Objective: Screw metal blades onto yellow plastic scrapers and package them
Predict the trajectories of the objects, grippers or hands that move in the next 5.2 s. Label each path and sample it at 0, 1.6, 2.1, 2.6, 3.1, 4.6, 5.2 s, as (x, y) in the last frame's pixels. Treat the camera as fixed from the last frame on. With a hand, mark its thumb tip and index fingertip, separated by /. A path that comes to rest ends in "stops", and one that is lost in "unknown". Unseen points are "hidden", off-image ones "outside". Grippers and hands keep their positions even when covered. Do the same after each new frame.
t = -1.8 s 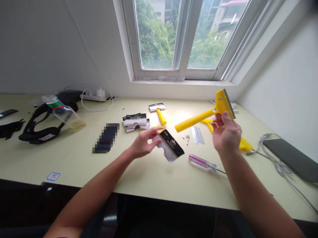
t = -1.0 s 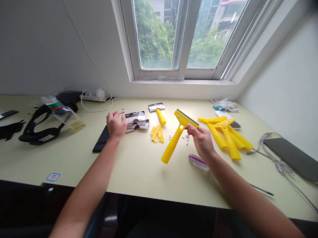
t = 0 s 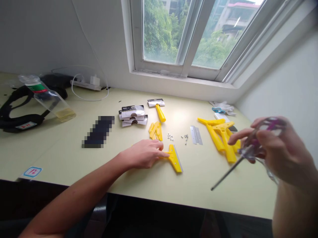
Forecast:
screwdriver with clear and purple handle: (246, 154) (210, 123) (207, 131) (216, 134) (228, 138) (232, 136) (242, 136)
left hand: (160, 158)/(171, 158) (159, 157)/(171, 159) (159, 157)/(170, 160) (167, 160)/(167, 163) (166, 160)/(166, 163) (165, 160)/(165, 162) (164, 159)/(164, 161)
right hand: (247, 131)/(248, 129) (204, 108)/(211, 114) (214, 106)/(209, 107) unknown

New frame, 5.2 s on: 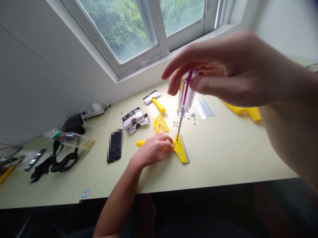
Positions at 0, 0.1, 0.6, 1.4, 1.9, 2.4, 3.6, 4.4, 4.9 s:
screwdriver with clear and purple handle: (182, 111) (182, 109) (180, 118) (184, 116) (187, 106) hidden (177, 112) (188, 129) (186, 140)
left hand: (173, 149)/(175, 150) (172, 148)/(175, 150) (173, 149)/(175, 150) (177, 147)/(172, 151) (177, 146)/(173, 145) (176, 146)/(172, 145) (173, 151)/(176, 142) (174, 152)/(179, 150) (174, 152)/(180, 149)
right hand: (185, 82)/(166, 82) (181, 73)/(169, 80) (165, 64)/(170, 95) (179, 73)/(179, 83) (180, 85)/(182, 88) unknown

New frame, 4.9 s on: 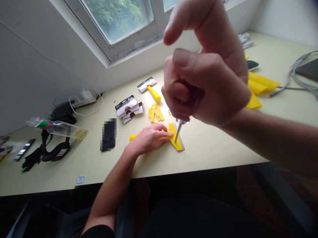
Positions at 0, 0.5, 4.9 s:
screwdriver with clear and purple handle: hidden (186, 121) (205, 76)
metal scraper blade: (181, 140) (182, 140) (170, 139)

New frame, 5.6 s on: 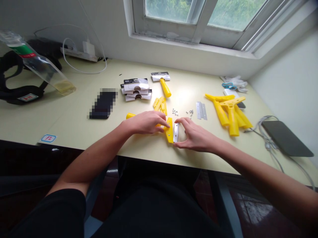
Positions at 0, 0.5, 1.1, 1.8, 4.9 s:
yellow plastic scraper body: (154, 124) (153, 124) (155, 122) (158, 123) (159, 129)
metal scraper blade: (176, 133) (184, 129) (203, 112) (200, 110) (200, 110)
left hand: (164, 131)/(169, 130) (164, 130)/(169, 129) (164, 128)/(170, 127) (168, 129)/(171, 124) (169, 135)/(175, 134)
right hand: (176, 145)/(174, 124) (196, 138)/(190, 135) (201, 122)/(200, 116) (178, 143)/(170, 114) unknown

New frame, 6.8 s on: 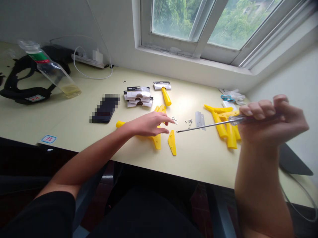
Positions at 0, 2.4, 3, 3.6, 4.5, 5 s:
yellow plastic scraper body: (144, 132) (149, 130) (144, 131) (144, 132) (159, 132) (160, 132)
screwdriver with clear and purple handle: (234, 120) hidden (225, 133) stops
yellow plastic clamp plate: (172, 143) (177, 124) (167, 114) stops
left hand: (168, 131)/(174, 125) (153, 224)/(184, 187) (145, 132)/(149, 125) (144, 133)/(148, 127) (157, 137)/(160, 134) (158, 137)/(162, 133)
right hand: (280, 110)/(280, 103) (178, 135)/(178, 121) (172, 147)/(176, 137) (165, 130)/(174, 123) (175, 132)/(168, 123) (171, 127)/(167, 127)

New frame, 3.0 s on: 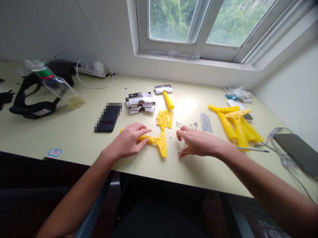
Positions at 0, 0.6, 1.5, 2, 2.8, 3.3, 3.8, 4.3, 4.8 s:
yellow plastic scraper body: (148, 139) (148, 140) (164, 140) (164, 140) (163, 139) (190, 139) (254, 127) (254, 134) (254, 134)
small metal screw: hidden hidden (175, 134) (174, 132) (193, 122) hidden hidden hidden hidden
left hand: (149, 140)/(152, 132) (148, 141)/(152, 134) (162, 144)/(165, 140) (163, 144)/(167, 139) (162, 142)/(163, 139) (197, 141)/(187, 136) (182, 132)/(181, 134) (133, 102)/(132, 100) (166, 101)/(165, 101)
right hand: (179, 155)/(181, 142) (169, 136)/(177, 128) (180, 138)/(172, 128) (176, 133)/(171, 133) (198, 124)/(194, 125) (210, 128)/(205, 127) (250, 105)/(250, 108) (235, 105)/(239, 107) (197, 150)/(189, 145)

